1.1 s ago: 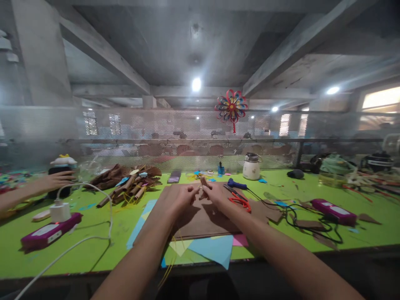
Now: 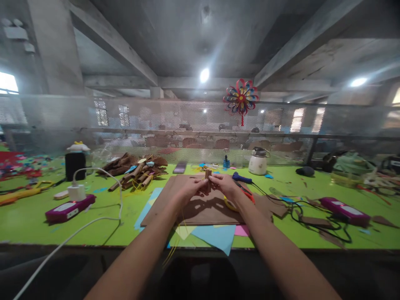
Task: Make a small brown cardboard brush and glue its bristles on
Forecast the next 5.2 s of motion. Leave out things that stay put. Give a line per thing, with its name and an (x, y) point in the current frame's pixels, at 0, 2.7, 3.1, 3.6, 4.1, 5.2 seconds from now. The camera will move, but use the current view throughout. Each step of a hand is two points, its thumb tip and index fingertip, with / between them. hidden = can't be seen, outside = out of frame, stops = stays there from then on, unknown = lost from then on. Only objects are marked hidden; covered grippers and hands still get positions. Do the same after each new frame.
small corrugated cardboard piece: (208, 176) (203, 183) stops
left hand: (210, 181)/(210, 190) (201, 183)/(198, 186) (201, 184)/(200, 186) (202, 185)/(203, 184) unknown
right hand: (210, 178)/(207, 180) (207, 185)/(209, 186) (207, 186)/(209, 187) (206, 186)/(207, 186) (205, 184)/(204, 184) (204, 183)/(202, 183)

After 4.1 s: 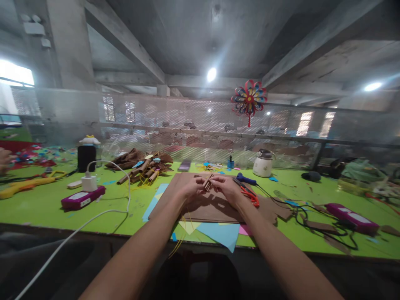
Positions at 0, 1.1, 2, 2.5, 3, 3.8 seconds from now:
right hand: (211, 182)/(209, 182) (210, 181)/(207, 181) (210, 183)/(212, 185) (208, 188)/(209, 191) (211, 182)/(210, 185) (211, 183)/(214, 186)

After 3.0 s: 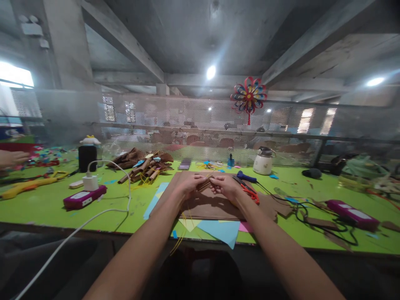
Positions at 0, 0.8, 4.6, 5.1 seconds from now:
small corrugated cardboard piece: (205, 183) (210, 178) (198, 169) (201, 170)
scissors with yellow and red handles: (245, 188) (245, 188) hidden (218, 190)

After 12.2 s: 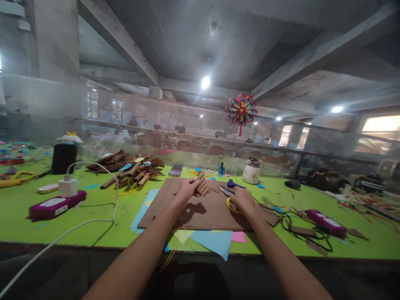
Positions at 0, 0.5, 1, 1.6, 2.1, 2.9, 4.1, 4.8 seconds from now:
small corrugated cardboard piece: (202, 186) (206, 191) (205, 195) (206, 194) stops
scissors with yellow and red handles: (229, 197) (244, 202) stops

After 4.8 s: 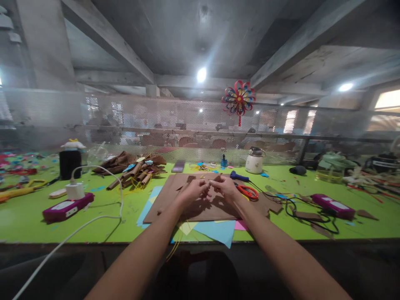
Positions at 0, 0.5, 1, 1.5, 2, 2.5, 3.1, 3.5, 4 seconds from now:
right hand: (211, 182)/(215, 185) (211, 182)/(213, 184) (207, 185)/(208, 189) (211, 179)/(211, 184) (211, 180)/(213, 184) (210, 181)/(212, 184) (211, 180)/(212, 185) (210, 181)/(212, 186) (208, 183)/(210, 188)

